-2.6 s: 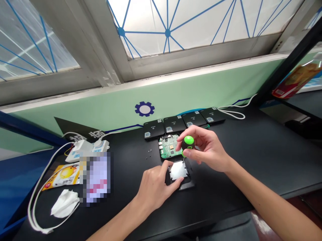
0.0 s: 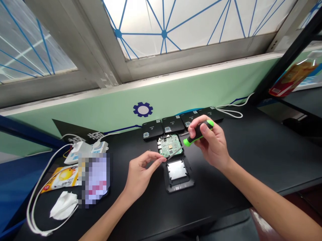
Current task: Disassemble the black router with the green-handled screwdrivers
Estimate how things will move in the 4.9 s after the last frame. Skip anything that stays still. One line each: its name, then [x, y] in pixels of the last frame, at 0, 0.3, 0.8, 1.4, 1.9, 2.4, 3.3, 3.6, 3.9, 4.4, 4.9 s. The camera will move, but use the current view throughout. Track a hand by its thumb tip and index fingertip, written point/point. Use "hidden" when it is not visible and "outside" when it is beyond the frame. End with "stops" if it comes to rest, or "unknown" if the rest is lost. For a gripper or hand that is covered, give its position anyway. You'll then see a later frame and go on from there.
green and black screwdriver: [194, 137] [196, 136] [195, 136] [194, 137] [194, 137] [190, 140] [184, 147] stops
left hand: [164, 158]/[163, 159] [166, 161]/[165, 157] [168, 162]/[167, 158] [167, 160]/[166, 159] [166, 160]/[165, 158] [170, 167]/[169, 160] [173, 172]/[172, 166] [172, 172]/[172, 167] [172, 172]/[172, 168] stops
right hand: [200, 124]/[192, 130] [203, 120]/[197, 129] [203, 120]/[196, 130] [203, 121]/[196, 130] [204, 122]/[195, 131] [195, 129]/[189, 131] [180, 149]/[178, 146] [179, 151]/[177, 147] stops

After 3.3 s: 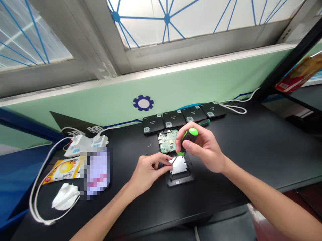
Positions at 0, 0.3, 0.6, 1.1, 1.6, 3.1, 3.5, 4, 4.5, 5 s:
green and black screwdriver: [186, 141] [186, 142] [185, 142] [186, 143] [186, 143] [186, 143] [184, 143] [181, 143] [179, 145] [177, 148]
left hand: [173, 167]/[172, 160] [172, 167]/[172, 161] [172, 167]/[172, 163] [172, 167]/[172, 164] [172, 166]/[172, 164] [172, 167]/[172, 165] [172, 166]/[172, 164] [172, 167]/[173, 162] [176, 174]/[174, 163] [176, 173]/[174, 164]
right hand: [182, 144]/[180, 140] [181, 146]/[179, 142] [181, 147]/[179, 143] [181, 147]/[179, 144] [181, 147]/[179, 145] [179, 148]/[177, 146] [175, 154]/[176, 141] [177, 152]/[173, 142] [177, 155]/[172, 142] [173, 166]/[180, 144]

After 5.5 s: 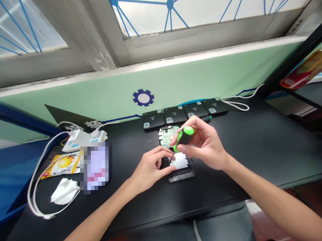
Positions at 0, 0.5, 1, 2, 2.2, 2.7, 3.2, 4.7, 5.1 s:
green and black screwdriver: [182, 139] [186, 136] [191, 131] [191, 130] [191, 130] [191, 130] [192, 128] [182, 139] [181, 139]
left hand: [175, 167]/[174, 161] [172, 161]/[172, 162] [170, 156]/[170, 156] [170, 157]/[170, 154] [170, 158]/[170, 154] [170, 158]/[171, 155] [171, 158]/[172, 155] [173, 162]/[172, 157] [174, 163]/[172, 160]
right hand: [177, 152]/[186, 138] [180, 144]/[191, 134] [185, 134]/[199, 128] [185, 132]/[198, 127] [185, 132]/[198, 127] [185, 132]/[198, 128] [188, 131]/[196, 125] [177, 148]/[182, 136] [177, 149]/[182, 138]

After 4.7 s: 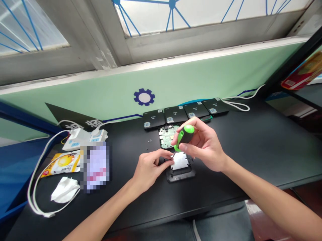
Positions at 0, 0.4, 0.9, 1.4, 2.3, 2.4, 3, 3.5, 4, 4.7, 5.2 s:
green and black screwdriver: [183, 139] [182, 139] [182, 140] [183, 141] [183, 143] [183, 143] [180, 141] [183, 142] [189, 136] [191, 134] [192, 131]
left hand: [173, 161]/[172, 157] [175, 163]/[172, 159] [172, 161]/[170, 157] [170, 161]/[172, 159] [170, 163]/[172, 162] [170, 163]/[171, 162] [176, 170]/[171, 160] [173, 164]/[172, 160] [169, 156]/[170, 155] stops
right hand: [178, 148]/[183, 136] [178, 148]/[183, 138] [178, 151]/[182, 138] [177, 152]/[182, 138] [175, 160]/[183, 139] [175, 159]/[183, 139] [174, 155]/[180, 139] [174, 154]/[184, 137] [179, 143]/[193, 130] [183, 137]/[197, 128] [184, 133]/[198, 125]

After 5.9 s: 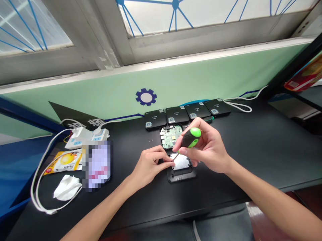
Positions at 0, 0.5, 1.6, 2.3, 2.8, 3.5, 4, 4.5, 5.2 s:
green and black screwdriver: [187, 142] [185, 143] [168, 150] [172, 136] [185, 119] [179, 115] [179, 116] [180, 118] [180, 120]
tiny screw: hidden hidden hidden hidden [167, 150] [160, 143] [160, 146] [160, 148] [164, 150]
left hand: [176, 163]/[174, 163] [175, 163]/[172, 164] [174, 162]/[173, 165] [173, 161]/[172, 164] [168, 150]/[165, 150] [158, 145]/[158, 145] [162, 152]/[157, 148] [166, 155]/[159, 149] [167, 155]/[163, 149]
right hand: [178, 154]/[190, 139] [177, 157]/[186, 142] [156, 155]/[170, 151] [172, 144]/[187, 152] [180, 114]/[206, 124] [178, 104]/[198, 121] [178, 105]/[204, 118] [179, 107]/[205, 118] [178, 109]/[203, 120]

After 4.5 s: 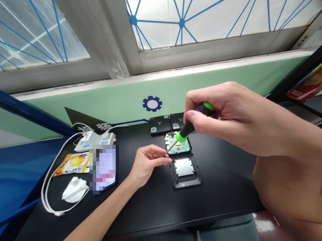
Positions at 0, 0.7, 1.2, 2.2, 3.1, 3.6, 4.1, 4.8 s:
green and black screwdriver: [189, 127] [189, 129] [177, 141] [176, 145] [175, 145] [176, 148] [177, 145] [178, 146]
left hand: [172, 161]/[165, 154] [173, 161]/[169, 154] [180, 170]/[176, 167] [178, 171]/[173, 169] [177, 168]/[167, 174] [178, 173]/[163, 174] [178, 174]/[170, 170] [180, 174]/[176, 164]
right hand: [188, 116]/[211, 128] [186, 118]/[210, 129] [176, 148]/[187, 153] [178, 150]/[189, 157] [173, 150]/[188, 158] [170, 153]/[188, 159] [173, 150]/[188, 156] [178, 150]/[187, 152]

